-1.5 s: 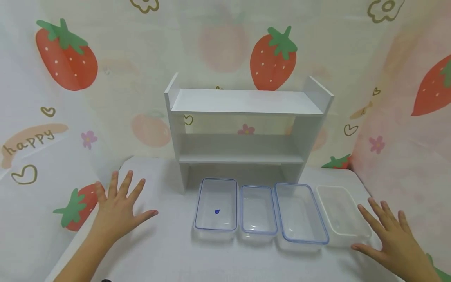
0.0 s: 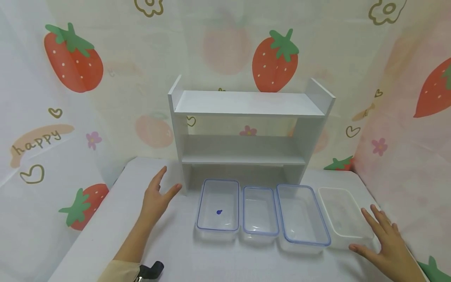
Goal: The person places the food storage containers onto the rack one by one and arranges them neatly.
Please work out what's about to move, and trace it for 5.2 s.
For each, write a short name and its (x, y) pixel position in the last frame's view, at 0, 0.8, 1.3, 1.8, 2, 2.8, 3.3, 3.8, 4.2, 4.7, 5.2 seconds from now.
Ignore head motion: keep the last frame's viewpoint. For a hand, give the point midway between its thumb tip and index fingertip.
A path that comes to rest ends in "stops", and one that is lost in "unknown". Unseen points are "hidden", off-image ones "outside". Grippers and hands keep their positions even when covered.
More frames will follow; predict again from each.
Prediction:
clear container with white lid: (343, 216) (343, 216) (343, 216) (343, 216) (343, 216) (343, 217) (344, 217) (353, 210) (353, 206) (342, 197) (320, 186)
left hand: (175, 174) (184, 172) (186, 172) (185, 174) stops
right hand: (345, 222) (346, 222) (346, 224) (345, 225) (343, 226) (345, 223) (346, 222) (355, 218) (357, 215) (348, 208) (331, 198)

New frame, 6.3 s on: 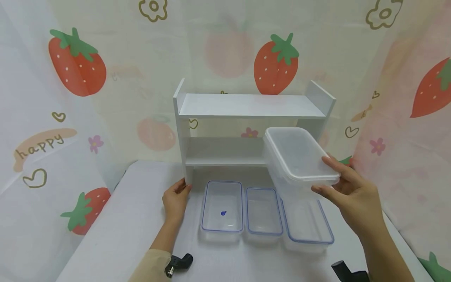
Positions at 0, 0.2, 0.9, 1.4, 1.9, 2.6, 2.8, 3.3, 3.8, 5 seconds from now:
clear container with white lid: (298, 161) (294, 154) (277, 132) (264, 118) (249, 108) (234, 96) (231, 95) (223, 91) (216, 90) (209, 92)
right hand: (311, 172) (307, 165) (293, 140) (276, 124) (258, 112) (238, 98) (236, 96) (227, 94) (221, 91) (215, 91)

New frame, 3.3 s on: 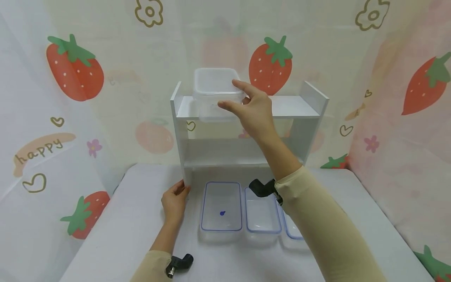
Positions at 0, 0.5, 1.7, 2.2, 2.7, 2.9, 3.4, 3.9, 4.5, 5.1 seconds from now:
clear container with white lid: (218, 93) (212, 93) (205, 94) stops
right hand: (222, 95) (217, 93) (211, 94) (220, 97) (235, 114) (243, 123) (266, 148) (290, 169) (308, 188) (306, 200)

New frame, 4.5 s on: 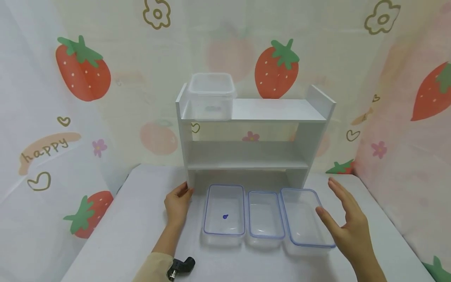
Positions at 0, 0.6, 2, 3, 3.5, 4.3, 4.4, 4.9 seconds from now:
large clear container with blue-rimmed lid: (307, 221) (307, 221) (307, 221) (307, 220) (307, 220) (313, 217) (313, 216) (315, 213)
right hand: (314, 193) (312, 205) (304, 225) (303, 230) (304, 230) (311, 226) (311, 225) (315, 224)

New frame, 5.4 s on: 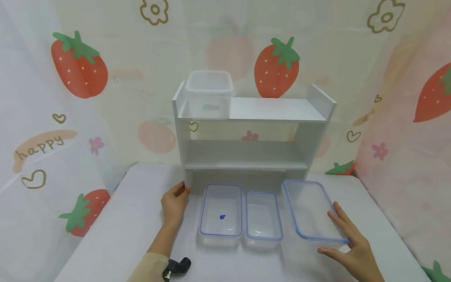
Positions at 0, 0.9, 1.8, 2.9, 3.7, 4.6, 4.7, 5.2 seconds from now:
large clear container with blue-rimmed lid: (313, 216) (310, 206) (323, 183) (335, 154) (332, 126) (318, 106) (317, 105) (313, 100)
right hand: (315, 226) (315, 218) (331, 198) (345, 170) (342, 138) (327, 115) (325, 113) (320, 107)

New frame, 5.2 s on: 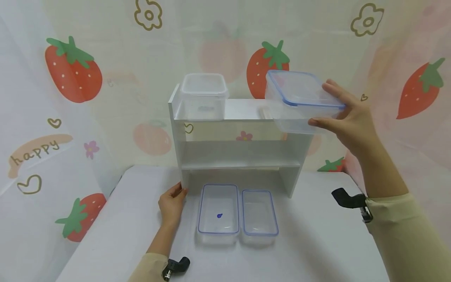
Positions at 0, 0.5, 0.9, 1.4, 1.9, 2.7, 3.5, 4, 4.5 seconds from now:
large clear container with blue-rimmed lid: (302, 99) (294, 95) (288, 96) (285, 97) stops
right hand: (309, 107) (300, 101) (293, 100) (290, 100) (289, 100) (289, 100) (291, 100) (297, 103) (299, 110)

